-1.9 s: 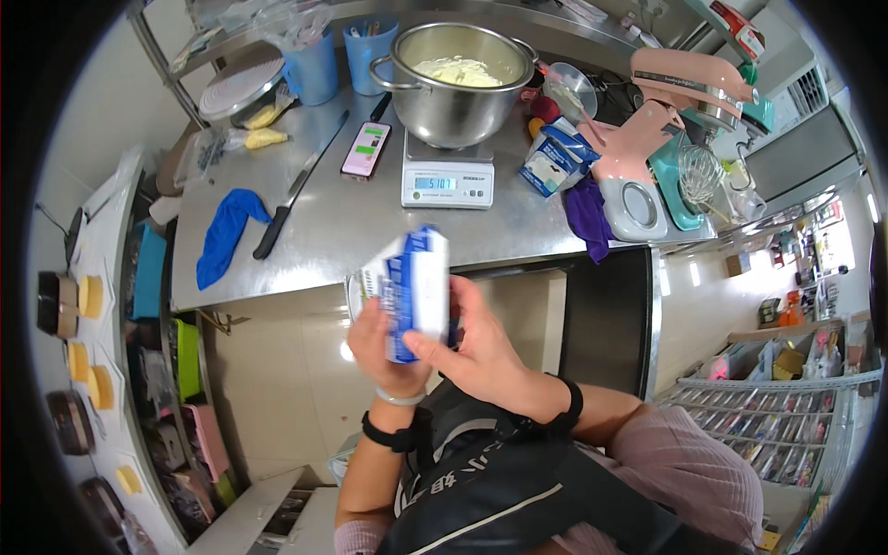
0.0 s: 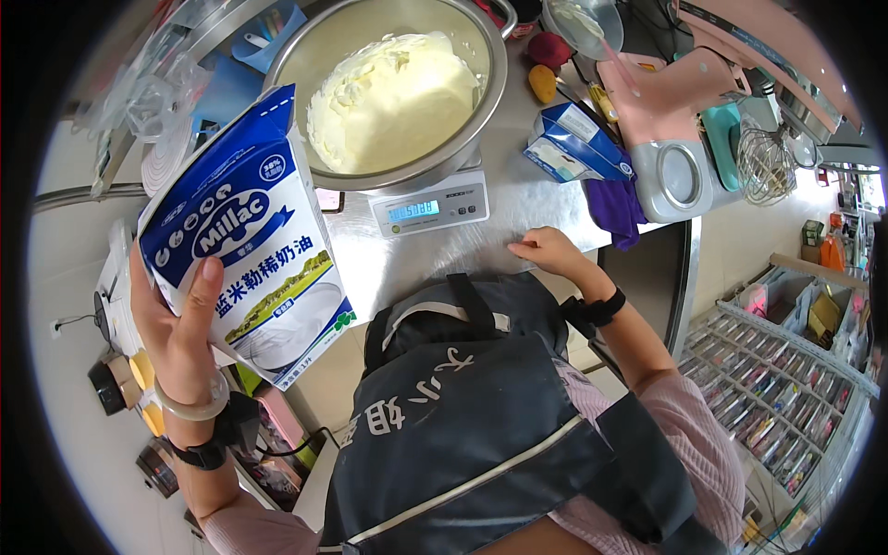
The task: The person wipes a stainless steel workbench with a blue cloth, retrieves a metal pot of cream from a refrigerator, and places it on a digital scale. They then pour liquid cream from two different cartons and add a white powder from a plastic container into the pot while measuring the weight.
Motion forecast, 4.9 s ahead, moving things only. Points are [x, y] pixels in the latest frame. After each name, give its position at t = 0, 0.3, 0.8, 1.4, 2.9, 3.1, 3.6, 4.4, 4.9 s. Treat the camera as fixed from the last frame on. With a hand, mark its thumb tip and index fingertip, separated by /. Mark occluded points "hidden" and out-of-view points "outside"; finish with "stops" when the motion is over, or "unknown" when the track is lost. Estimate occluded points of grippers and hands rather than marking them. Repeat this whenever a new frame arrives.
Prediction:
blue and white Millac cream carton: [253, 244] [258, 264] [254, 257] [262, 260] [247, 254] [253, 290] [251, 274] [247, 243] [243, 231]
left hand: [206, 260]/[175, 211] [224, 247]/[192, 205] [220, 254]/[189, 213] [230, 245]/[195, 203] [227, 309]/[184, 269] [238, 336]/[189, 307] [279, 303]/[194, 247] [267, 254]/[196, 207] [261, 239]/[193, 195]
right hand: [512, 250]/[528, 253] [501, 233]/[515, 244] [497, 232]/[513, 239] [496, 231]/[514, 239] [485, 225]/[496, 213] [487, 223]/[499, 211] [509, 194]/[504, 205] [512, 189]/[512, 201] [511, 189]/[512, 201]

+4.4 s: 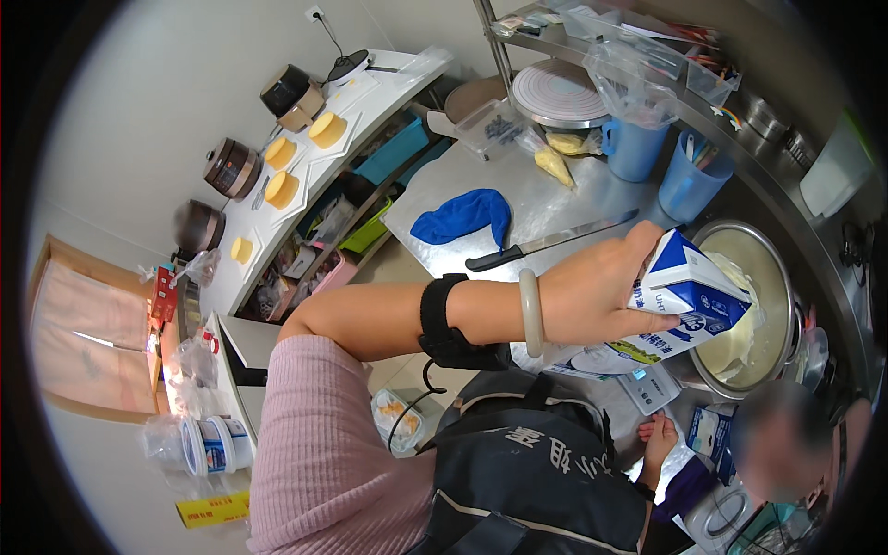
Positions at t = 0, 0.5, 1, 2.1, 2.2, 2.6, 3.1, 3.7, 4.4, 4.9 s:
blue and white Millac cream carton: [663, 308] [677, 306] [677, 304] [680, 311] [684, 316] [681, 306] [659, 336] [655, 344] [645, 335] [567, 294]
left hand: [663, 329]/[666, 245] [678, 325]/[678, 244] [681, 316]/[664, 252] [678, 316]/[669, 248] [680, 323]/[673, 252] [682, 291]/[679, 223] [693, 301]/[681, 265] [670, 297]/[668, 271] [650, 297]/[647, 258] [517, 290]/[535, 247]
right hand: [664, 413]/[653, 418] [664, 413]/[653, 418] [663, 412]/[653, 417] [661, 412]/[649, 417] [662, 416]/[651, 420] [656, 409]/[646, 414] [664, 367]/[628, 343] [667, 353]/[620, 339] [655, 353]/[616, 330] [642, 406]/[640, 409]

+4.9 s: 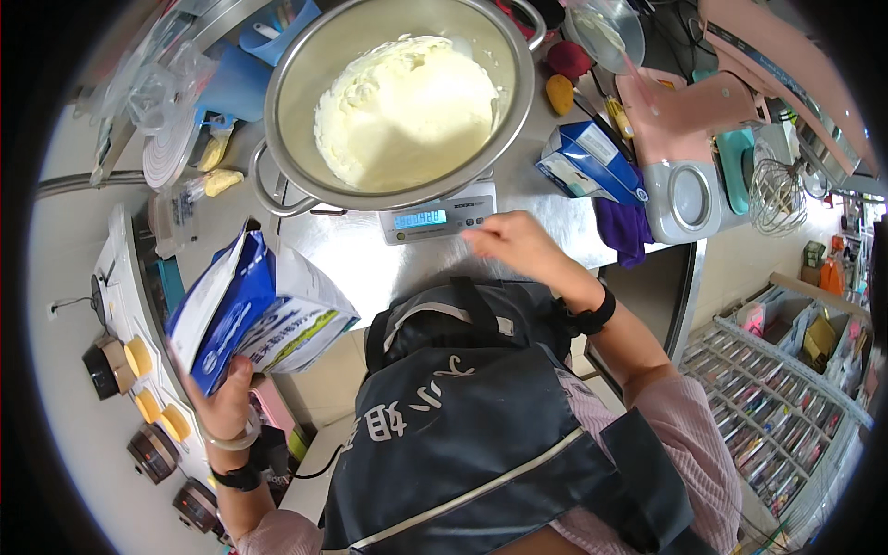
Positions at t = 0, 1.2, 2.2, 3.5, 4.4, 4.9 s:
blue and white Millac cream carton: [258, 308] [243, 289] [243, 289] hidden hidden hidden
clear plastic container with green lid: hidden hidden hidden [211, 352] [253, 308] [252, 292]
right hand: [468, 243]/[477, 240] [510, 237]/[520, 221] [534, 253]/[548, 234] [288, 369]/[320, 173] [291, 355]/[336, 182] [290, 351]/[330, 178]

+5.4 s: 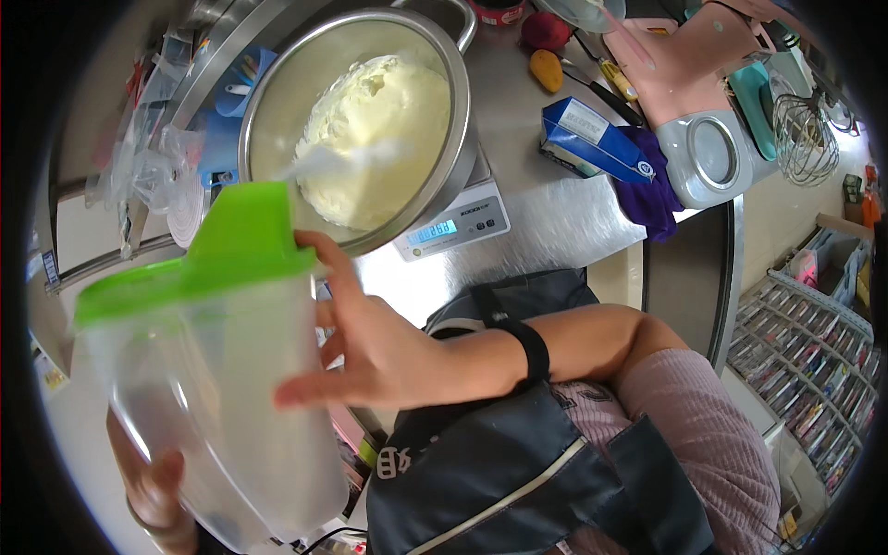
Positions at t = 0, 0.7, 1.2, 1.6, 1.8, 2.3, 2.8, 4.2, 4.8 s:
clear plastic container with green lid: [225, 377] [229, 372] [227, 380] [225, 370] [223, 371] [227, 371] [231, 376] [238, 375] [163, 377]
left hand: [168, 452]/[151, 343] [186, 464]/[164, 359] [169, 448]/[152, 362] [181, 449]/[152, 359] [185, 451]/[151, 357] [197, 470]/[163, 368] [215, 482]/[174, 387] [219, 479]/[179, 389] [213, 462]/[166, 413]
right hand: [286, 397]/[300, 233] [288, 400]/[305, 236] [291, 398]/[302, 247] [288, 396]/[303, 234] [289, 397]/[301, 234] [289, 409]/[312, 233] [301, 419]/[306, 240] [300, 420]/[309, 237] [233, 448]/[113, 281]

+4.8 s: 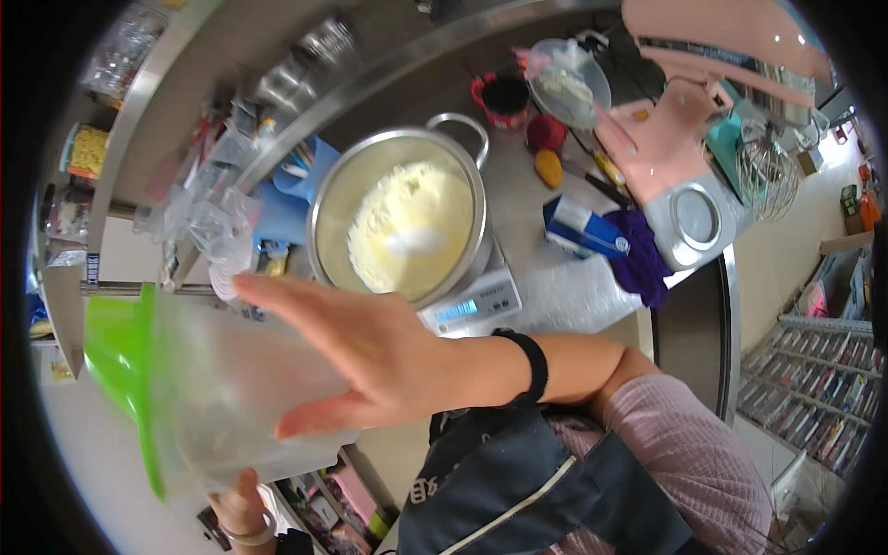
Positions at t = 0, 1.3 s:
clear plastic container with green lid: [215, 388] [285, 36]
left hand: [247, 469]/[206, 422] [271, 170]/[244, 155]
right hand: [306, 422]/[260, 279] [465, 158]/[481, 120]

